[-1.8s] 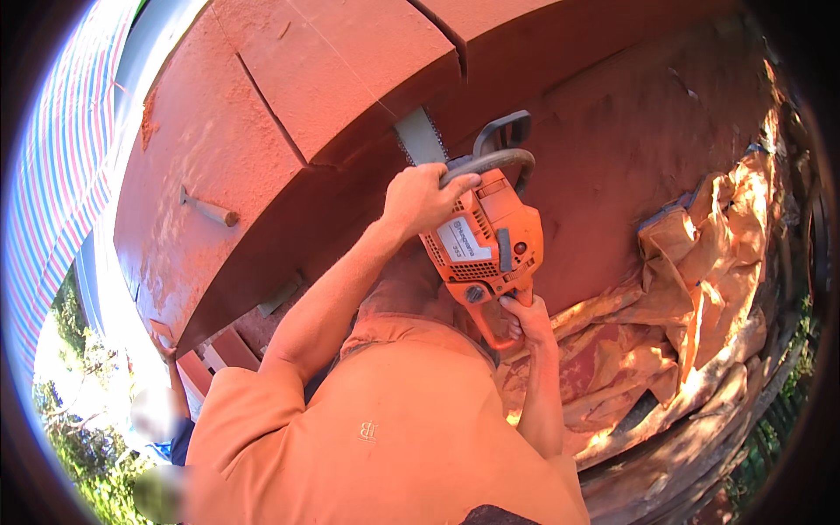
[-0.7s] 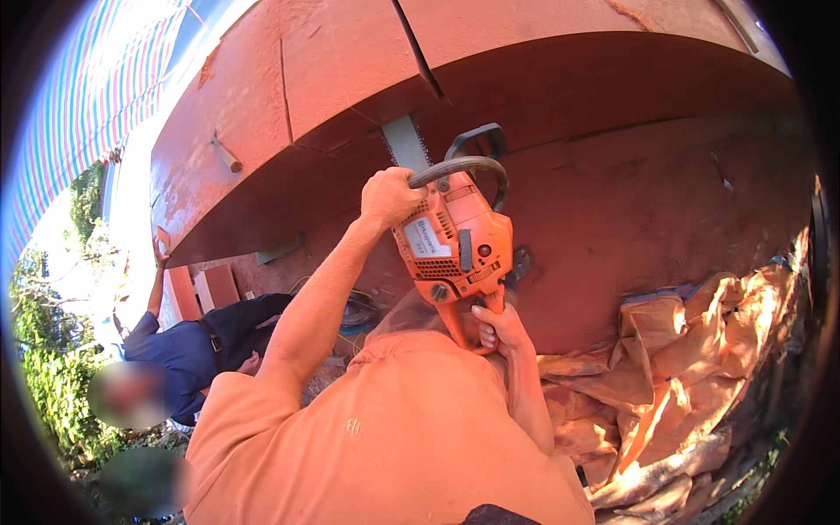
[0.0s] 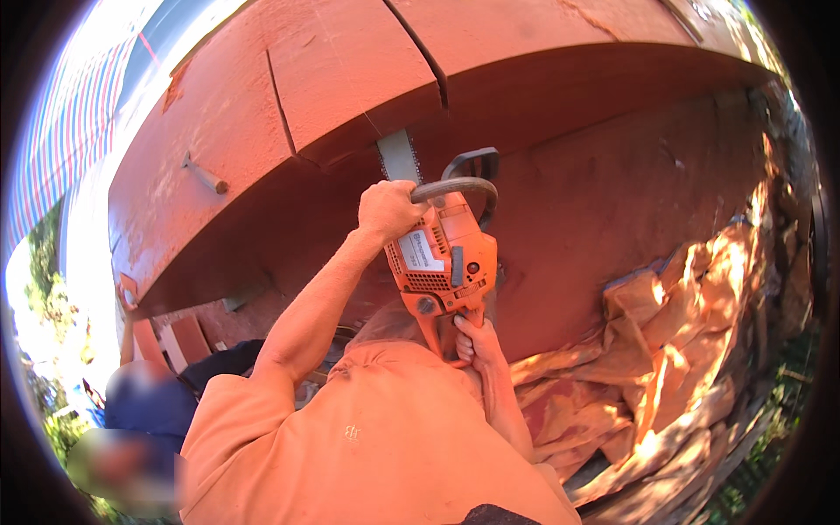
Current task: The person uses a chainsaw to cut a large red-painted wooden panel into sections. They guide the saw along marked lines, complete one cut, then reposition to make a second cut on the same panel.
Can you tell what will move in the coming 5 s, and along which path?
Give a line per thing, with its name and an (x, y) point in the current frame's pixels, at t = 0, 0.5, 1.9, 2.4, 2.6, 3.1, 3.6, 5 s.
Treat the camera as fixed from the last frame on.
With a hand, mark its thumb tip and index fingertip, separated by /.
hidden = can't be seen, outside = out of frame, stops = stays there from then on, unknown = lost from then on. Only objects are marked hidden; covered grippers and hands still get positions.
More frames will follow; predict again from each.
orange chainsaw: (437, 247) (377, 224) (356, 235) (353, 237) (356, 233) (362, 229) (366, 225) (387, 229)
left hand: (426, 200)/(412, 206) (384, 176)/(357, 176) (383, 189)/(351, 186) (374, 188)/(344, 186) (379, 185)/(348, 184) (384, 178)/(352, 179) (385, 174)/(354, 177) (396, 172)/(360, 183)
right hand: (459, 316)/(459, 323) (373, 296)/(379, 310) (339, 296)/(346, 311) (343, 298)/(350, 315) (346, 296)/(354, 312) (352, 292)/(361, 308) (361, 292)/(369, 309) (396, 300)/(405, 309)

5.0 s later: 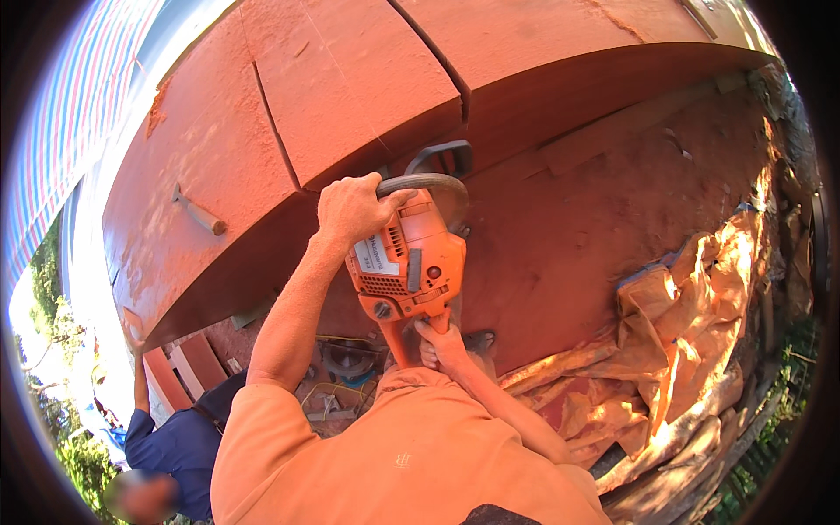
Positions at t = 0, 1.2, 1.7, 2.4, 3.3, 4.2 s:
left hand: (412, 193)/(373, 206) (410, 185)/(372, 198) (409, 182)/(372, 196) (408, 180)/(371, 193) stops

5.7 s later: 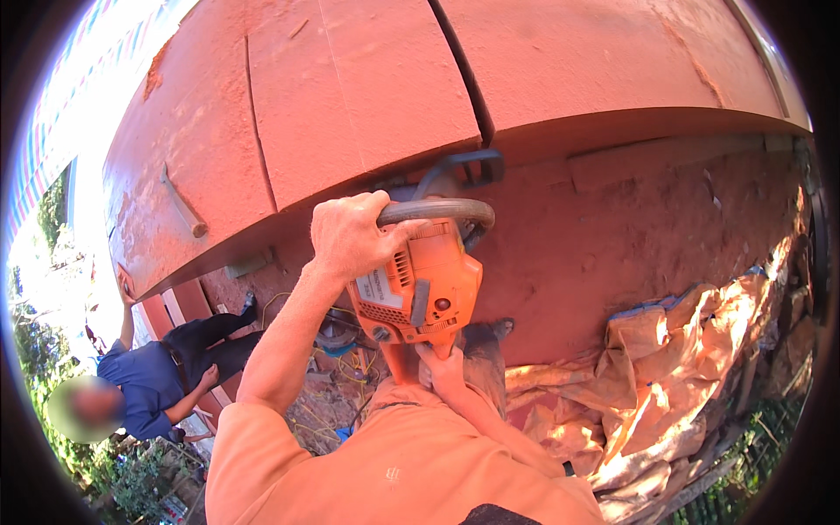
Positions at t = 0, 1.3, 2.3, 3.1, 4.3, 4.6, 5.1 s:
orange chainsaw: (415, 276) (429, 272) (434, 272) (437, 268) (454, 266) (453, 267) (461, 267)
left hand: (420, 227)/(387, 217) (440, 220)/(395, 216) (445, 217)/(403, 210) (454, 213)/(406, 211) (471, 212)/(423, 209) (465, 209)/(422, 205) (475, 207)/(425, 205)
right hand: (419, 346)/(425, 353) (434, 344)/(438, 350) (437, 342)/(441, 346) (440, 338)/(447, 345) (458, 339)/(464, 345) (457, 340)/(464, 348) (467, 338)/(471, 342)

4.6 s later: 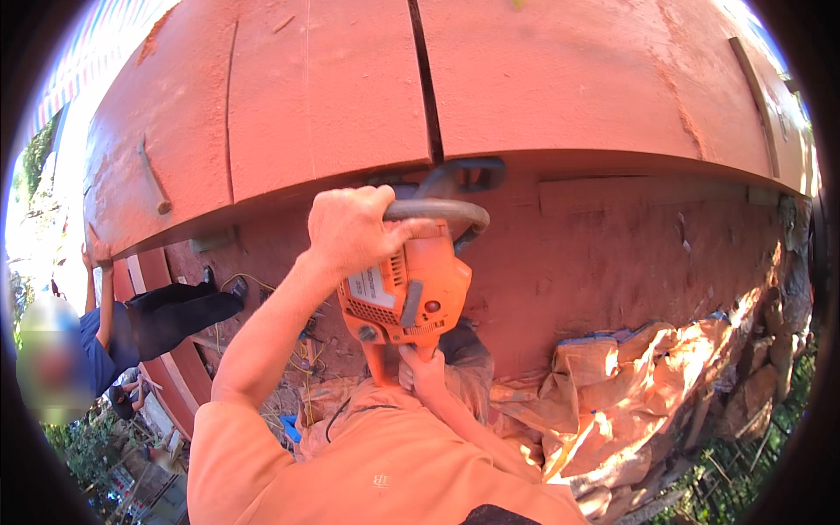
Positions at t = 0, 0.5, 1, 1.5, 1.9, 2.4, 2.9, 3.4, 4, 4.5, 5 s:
orange chainsaw: (406, 278) (413, 279) (417, 284) (424, 290) (430, 297) (431, 295) (439, 292) (444, 287) (446, 287) (445, 301) (446, 313)
left hand: (424, 225)/(383, 214) (434, 224)/(385, 215) (437, 231)/(393, 220) (446, 240)/(407, 224) (453, 246)/(412, 231) (453, 247)/(416, 232) (471, 244)/(421, 237) (482, 233)/(425, 229) (484, 230)/(428, 226) (479, 249)/(429, 244) (483, 271)/(440, 252)
right hand: (403, 348)/(408, 357) (412, 347)/(416, 352) (414, 352)/(419, 357) (419, 355)/(423, 361) (424, 360)/(427, 364) (429, 359)/(432, 362) (437, 357)/(441, 360) (443, 350)/(449, 358) (445, 348)/(451, 357) (446, 360)/(449, 364) (458, 367)/(458, 371)

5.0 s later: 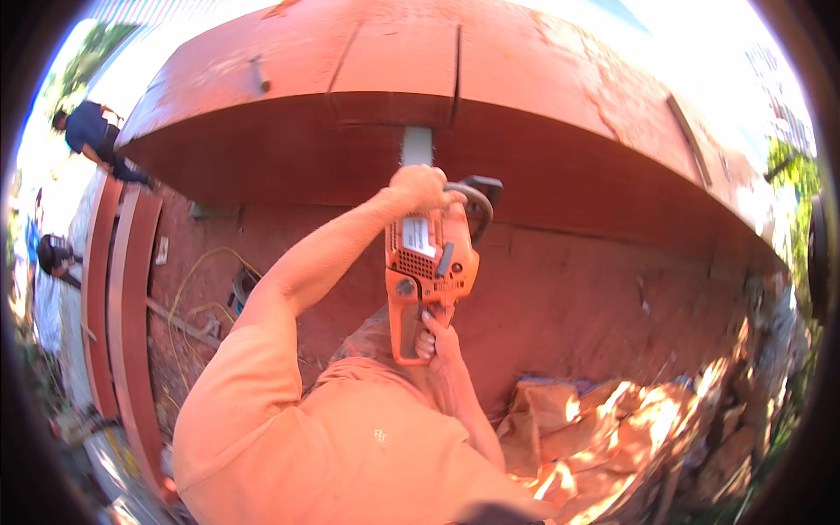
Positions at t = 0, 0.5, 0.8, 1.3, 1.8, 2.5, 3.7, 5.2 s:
orange chainsaw: (428, 247) (445, 303) (388, 315) (279, 326) (226, 349) (221, 329) (142, 184) (265, 1)
left hand: (465, 204)/(434, 196) (460, 279)/(441, 283) (364, 303)/(369, 309) (265, 328)/(264, 338) (223, 371)/(225, 379) (225, 349)/(225, 352) (129, 204)/(126, 206) outside
right hand: (427, 314)/(425, 322) (467, 377)/(469, 379) (450, 370)/(457, 367) (393, 255)/(398, 241) (344, 149)/(354, 150) (198, 144)/(205, 141) (151, 97)/(159, 96) outside

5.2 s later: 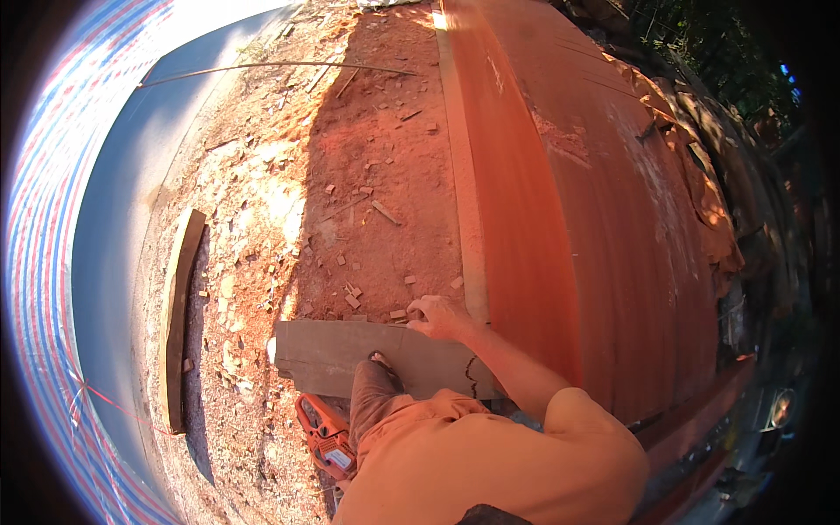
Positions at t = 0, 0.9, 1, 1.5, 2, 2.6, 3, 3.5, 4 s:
orange chainsaw: (331, 444) (329, 219) (339, 200) (354, 144) (355, 123) (368, 104) (371, 92) (369, 86) (372, 82)
left hand: (322, 448)/(326, 451) (303, 232)/(306, 235) (309, 217)/(313, 219) (329, 144)/(332, 146) (333, 122)/(336, 125) (354, 94)/(357, 97) (356, 85)/(358, 88) (349, 79)/(351, 83) (354, 74)/(357, 77)
right hand: (409, 324)/(411, 308) (570, 94)/(582, 97) (580, 96)/(593, 101) (475, 60)/(492, 61) (567, 85)/(585, 99) (576, 80)/(591, 95) (441, 30)/(444, 22) (440, 39)/(450, 38) (436, 122)/(446, 125)

